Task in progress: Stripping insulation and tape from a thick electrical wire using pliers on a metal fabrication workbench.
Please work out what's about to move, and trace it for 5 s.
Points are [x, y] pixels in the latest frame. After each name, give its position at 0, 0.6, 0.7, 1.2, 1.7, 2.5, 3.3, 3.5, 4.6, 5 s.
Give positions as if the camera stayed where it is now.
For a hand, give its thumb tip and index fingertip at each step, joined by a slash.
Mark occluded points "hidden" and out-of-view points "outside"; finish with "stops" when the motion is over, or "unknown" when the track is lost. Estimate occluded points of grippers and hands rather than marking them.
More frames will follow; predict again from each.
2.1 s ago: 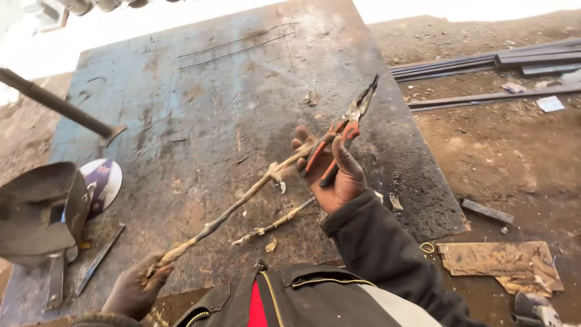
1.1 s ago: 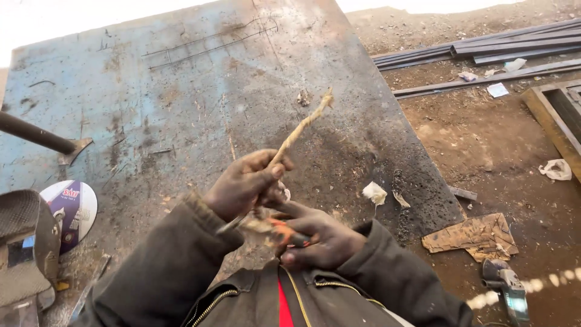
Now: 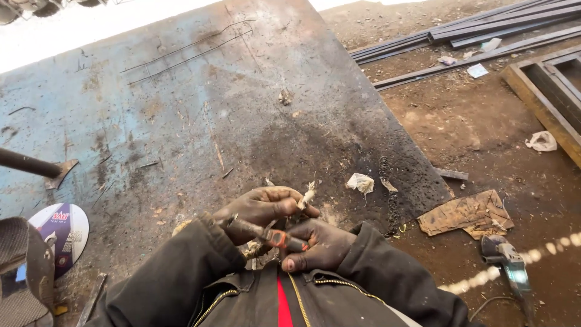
orange-handled pliers: [272, 237] [319, 176] [320, 176] [304, 185] [312, 206] [311, 210] [315, 221] [303, 210] [310, 239] [305, 282]
thick tape-wrapped wire: [259, 247] [192, 222] [193, 222] [189, 217] [178, 218] [178, 220] [178, 207] [178, 207] [171, 200] [191, 187]
left hand: [295, 205]/[304, 207] [281, 196]/[286, 207] [280, 198]/[286, 210] [299, 215]/[298, 231] [265, 194]/[277, 192] [271, 197]/[282, 193] [282, 202]/[287, 202] [276, 192]/[277, 208] [267, 218]/[282, 207] [250, 288]/[225, 277]
right hand: [283, 267]/[297, 260] [303, 207]/[301, 191] [303, 205]/[302, 192] [302, 198]/[293, 200] [320, 235]/[313, 208] [320, 236]/[313, 210] [325, 248]/[307, 247] [307, 235]/[301, 241] [311, 266]/[310, 239] [320, 284]/[332, 284]

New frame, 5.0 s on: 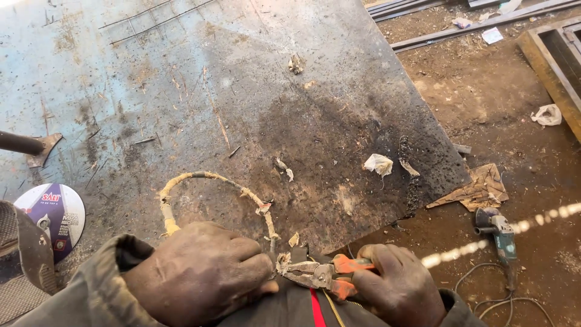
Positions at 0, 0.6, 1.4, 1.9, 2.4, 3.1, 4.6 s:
orange-handled pliers: [332, 275] [348, 200] [320, 234] [337, 243] [334, 215] [329, 172] [396, 219]
thick tape-wrapped wire: [204, 174] [257, 188] [153, 208] [171, 183] [164, 191] [156, 201] [274, 150]
left hand: [279, 290]/[248, 275] [260, 197]/[264, 188] [276, 219]/[286, 205] [282, 249]/[265, 247] [150, 218]/[161, 208] [292, 192]/[289, 207] [356, 233]/[335, 237]
right hand: [349, 279]/[361, 277] [346, 233]/[349, 210] [334, 266]/[316, 250] [348, 250]/[368, 263] [517, 245]/[532, 254] [310, 208]/[315, 177] [371, 238]/[386, 226]

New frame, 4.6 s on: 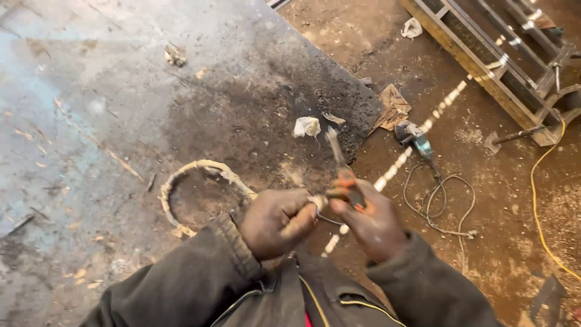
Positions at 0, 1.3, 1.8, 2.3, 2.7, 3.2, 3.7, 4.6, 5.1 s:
orange-handled pliers: [345, 176] [331, 235] [422, 232] [341, 188] [305, 177] [312, 195] [314, 203] [358, 174] [292, 194]
thick tape-wrapped wire: [195, 165] [196, 169] [102, 189] [170, 191] [169, 199] [160, 203] [166, 199] [155, 183] [126, 197]
left hand: [317, 210]/[299, 224] [308, 203]/[305, 196] [187, 158]/[192, 157] [271, 170]/[272, 188] [290, 194]/[285, 221] [259, 180]/[261, 203] [278, 199]/[282, 211] [235, 196]/[243, 200] [221, 219]/[236, 201]
right hand: [332, 205]/[339, 186] [333, 265]/[337, 258] [398, 252]/[401, 233] [330, 223]/[332, 192] [289, 207]/[296, 181] [311, 224]/[317, 184] [307, 235]/[317, 208] [366, 205]/[361, 186] [302, 216]/[296, 190]

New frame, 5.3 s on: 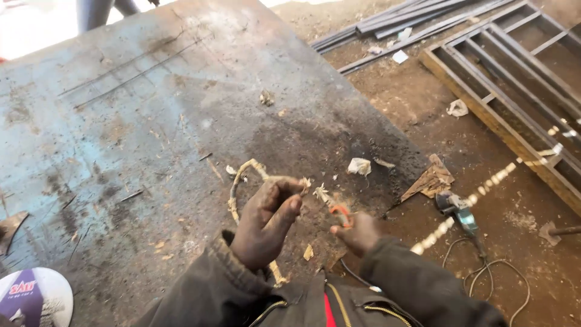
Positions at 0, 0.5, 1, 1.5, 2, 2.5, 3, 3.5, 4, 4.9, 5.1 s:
thick tape-wrapped wire: [241, 169] [297, 168] [361, 180] [366, 177] [358, 186] [271, 239] [295, 246] [283, 249] [282, 246] [304, 231] [310, 224]
left hand: [298, 197]/[302, 190] [347, 216]/[340, 210] [359, 180]/[355, 181] [365, 173]/[357, 179] [363, 211]/[366, 205] [335, 238]/[333, 224] [362, 279]/[360, 267] [350, 253]/[342, 248] [356, 253]/[354, 227] [348, 273]/[368, 236] [359, 272]/[383, 240]
right hand: [330, 233]/[336, 223] [349, 200]/[342, 209] [367, 177]/[367, 186] [375, 178]/[368, 178] [379, 207]/[371, 213] [371, 244]/[368, 248] [373, 275]/[366, 277] [380, 276]/[363, 256] [364, 282]/[356, 251] [364, 266]/[360, 256] [375, 257]/[369, 258]

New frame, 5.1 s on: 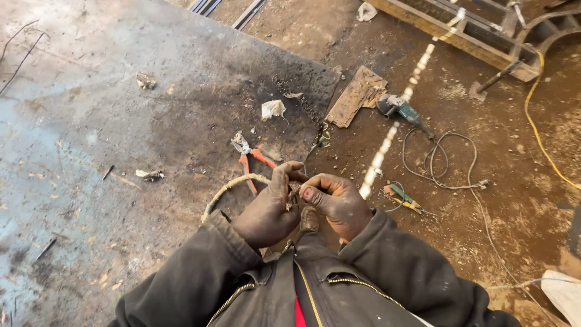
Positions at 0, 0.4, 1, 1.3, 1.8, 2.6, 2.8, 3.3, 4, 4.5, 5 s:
thick tape-wrapped wire: [229, 185] [228, 183] [232, 183] [233, 187] [270, 158] [194, 136] [213, 161] [261, 164] [263, 160] [255, 172] [247, 166]
grey cable with bare copper end: [305, 165] [305, 165] [314, 171] [323, 143] [285, 178] [304, 147] [259, 179] [279, 170] [287, 181] [294, 174] [272, 154]
left hand: [295, 204]/[302, 166] [277, 162]/[273, 163] [277, 166]/[274, 191] [325, 176]/[319, 200] [294, 155]/[291, 168] [222, 130]/[240, 122] [240, 155]/[251, 151] [269, 166]/[270, 162] [273, 164]/[275, 171] [281, 166]/[280, 177] [282, 165]/[265, 145]
right hand: [303, 184]/[299, 188] [334, 182]/[338, 161] [324, 158]/[315, 158] [340, 120]/[338, 111] [287, 157]/[286, 150] [244, 175]/[250, 180] [256, 158]/[248, 154] [268, 153]/[273, 147] [271, 174]/[270, 164] [282, 140]/[275, 144] [274, 138]/[272, 142]

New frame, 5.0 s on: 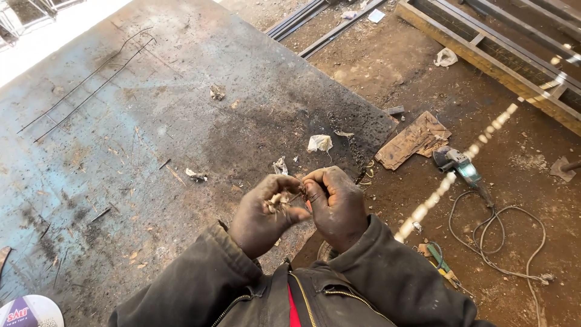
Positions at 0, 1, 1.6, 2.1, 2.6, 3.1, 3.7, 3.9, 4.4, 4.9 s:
thick tape-wrapped wire: [277, 201] [271, 179] [277, 182] [278, 183] [259, 190] [249, 193] [256, 196] [258, 192] [258, 195] [268, 180]
grey cable with bare copper end: [303, 195] [309, 201] [353, 186] [359, 187] [360, 188] [351, 190] [353, 188] [352, 189] [322, 199] [364, 180]
left hand: [309, 210]/[300, 185] [301, 186]/[287, 184] [296, 183]/[296, 192] [307, 187]/[303, 188] [292, 196]/[289, 196] [284, 197]/[282, 197] [293, 212]/[284, 191] [293, 202]/[287, 194] [288, 197]/[285, 194] [296, 183]/[293, 183]
right hand: [309, 182]/[307, 184] [310, 188]/[305, 191] [314, 184]/[310, 184] [316, 182]/[312, 181] [320, 179]/[305, 174] [290, 196]/[283, 187] [289, 200]/[285, 201] [291, 193]/[289, 197] [312, 167]/[306, 173] [306, 195]/[308, 192]

